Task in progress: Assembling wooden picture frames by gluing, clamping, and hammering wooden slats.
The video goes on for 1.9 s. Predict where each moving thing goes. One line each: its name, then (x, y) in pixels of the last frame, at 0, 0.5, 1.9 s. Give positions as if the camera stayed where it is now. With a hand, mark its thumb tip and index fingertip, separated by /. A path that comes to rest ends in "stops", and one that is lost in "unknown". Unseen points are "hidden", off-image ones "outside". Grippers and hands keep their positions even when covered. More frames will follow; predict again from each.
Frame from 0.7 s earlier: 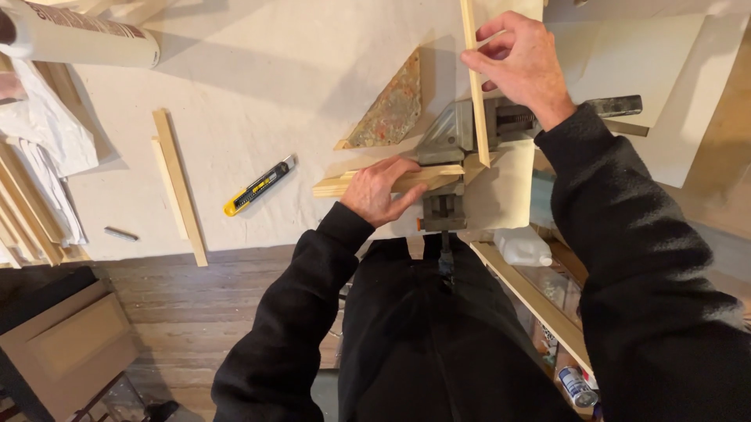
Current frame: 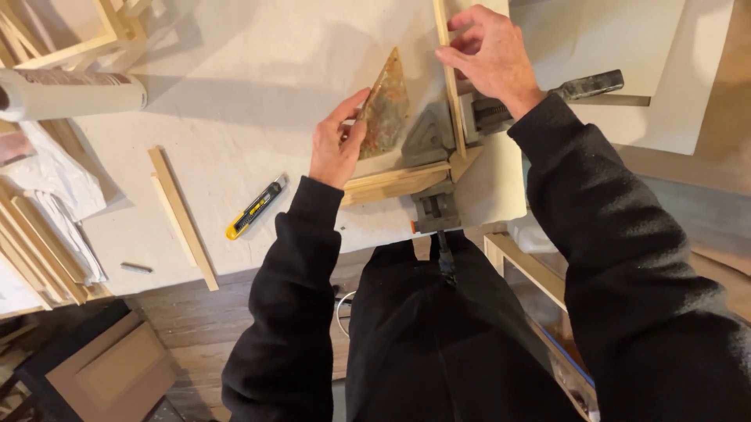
paint-speckled triangular block: (385, 114) (429, 119) (435, 125)
left hand: (359, 123)/(363, 91) (403, 130)/(409, 95) (408, 135)/(415, 100)

